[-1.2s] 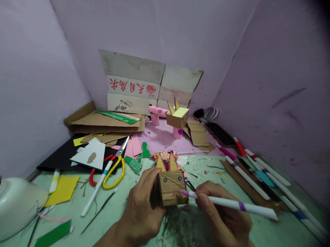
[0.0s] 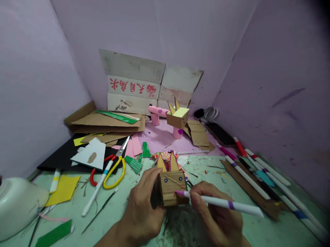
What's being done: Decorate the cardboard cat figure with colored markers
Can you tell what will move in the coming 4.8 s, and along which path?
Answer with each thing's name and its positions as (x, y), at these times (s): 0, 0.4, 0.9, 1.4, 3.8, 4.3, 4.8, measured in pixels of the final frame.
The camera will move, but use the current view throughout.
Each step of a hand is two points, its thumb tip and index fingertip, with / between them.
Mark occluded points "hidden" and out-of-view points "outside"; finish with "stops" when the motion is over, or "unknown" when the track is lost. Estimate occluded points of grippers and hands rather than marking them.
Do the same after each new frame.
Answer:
cardboard cat figure with blue eyes: (173, 186) (173, 186) (172, 185) (166, 179) (163, 179) stops
white double-ended marker with purple bands: (220, 202) (221, 204) (218, 202) (211, 207) (239, 194) (239, 191) (228, 176)
left hand: (178, 197)/(179, 169) (177, 198)/(179, 170) (178, 196)/(178, 168) (173, 191)/(172, 165) (90, 157)/(100, 162) (120, 165)/(121, 168) (144, 180)/(144, 182)
right hand: (212, 192)/(207, 199) (211, 193)/(206, 200) (209, 194)/(205, 200) (210, 193)/(204, 188) (234, 175)/(241, 167) (233, 172)/(239, 162) (253, 162)/(228, 171)

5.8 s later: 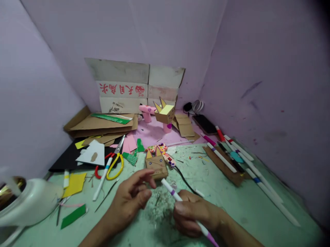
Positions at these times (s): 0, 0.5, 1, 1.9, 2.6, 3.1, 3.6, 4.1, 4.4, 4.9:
cardboard cat figure with blue eyes: (156, 165) (156, 165) (156, 165) (156, 165) (156, 165) (156, 165) (156, 165) (163, 171) stops
white double-ended marker with purple bands: (188, 211) (177, 231) (183, 209) (190, 181) (177, 186) (179, 194) (213, 149) (194, 168) (191, 171) (188, 175)
translucent marker cap: (165, 183) (153, 210) (125, 173) (131, 167) (145, 188) (150, 196) (222, 134) (213, 167) (210, 170) (206, 176)
left hand: (166, 188)/(171, 175) (159, 193)/(163, 198) (147, 168)/(144, 163) (151, 164)/(154, 163) (162, 190)/(166, 184) (165, 193)/(166, 200) (156, 175)/(150, 152) (169, 183)/(166, 158) (166, 184)/(166, 158) (166, 182)/(166, 159)
right hand: (190, 201)/(211, 226) (183, 214)/(209, 246) unknown

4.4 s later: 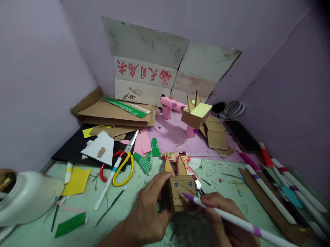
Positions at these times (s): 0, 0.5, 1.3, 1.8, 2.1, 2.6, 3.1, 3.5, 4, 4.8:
white double-ended marker with purple bands: (237, 221) (229, 223) (231, 223) (229, 222) (235, 224) (259, 223) (245, 216) (241, 215) (244, 215) (233, 222)
translucent marker cap: (288, 244) outside outside outside outside outside (297, 241) (290, 240) (295, 241) outside
right hand: (224, 205)/(218, 203) (217, 208)/(212, 207) (218, 208)/(214, 208) (217, 206)/(212, 206) (220, 208)/(214, 209) (240, 204)/(233, 202) (232, 203)/(228, 201) (231, 203)/(225, 202) (231, 202)/(227, 201) (225, 209)/(220, 207)

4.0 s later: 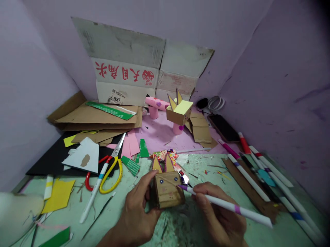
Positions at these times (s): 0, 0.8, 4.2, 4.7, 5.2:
white double-ended marker with purple bands: (225, 204) (215, 213) hidden hidden (268, 185)
white marker with blue band: (94, 192) (94, 192) hidden hidden (103, 171)
translucent marker cap: (266, 221) (254, 229) hidden hidden (323, 202)
right hand: (214, 195)/(209, 194) (208, 202)/(202, 201) unknown

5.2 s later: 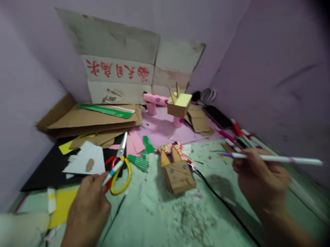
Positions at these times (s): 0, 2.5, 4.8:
white double-ended marker with purple bands: (271, 158) (267, 175) (280, 193)
white marker with blue band: (109, 177) (108, 202) (108, 202)
translucent marker cap: (315, 162) (305, 174) (319, 183)
right hand: (267, 149)/(261, 152) (268, 169)/(250, 166) (277, 189)/(265, 195)

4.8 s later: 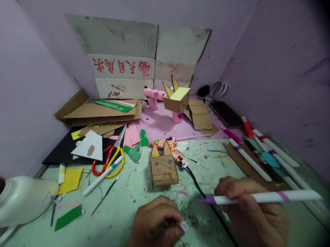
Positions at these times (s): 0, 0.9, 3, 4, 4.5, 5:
white double-ended marker with purple bands: (260, 198) (214, 209) hidden hidden hidden hidden
red marker: (248, 129) (248, 129) hidden hidden (200, 184) (201, 177)
translucent marker cap: (312, 195) (253, 205) hidden hidden hidden hidden
translucent marker cap: (183, 226) (176, 213) hidden hidden hidden hidden
small clear cap of red marker: hidden hidden hidden hidden (137, 178) (128, 184)
left hand: (199, 234)/(200, 233) (192, 213)/(194, 217) unknown
right hand: (257, 193)/(243, 197) (212, 211)/(211, 217) (251, 123)/(255, 120) unknown

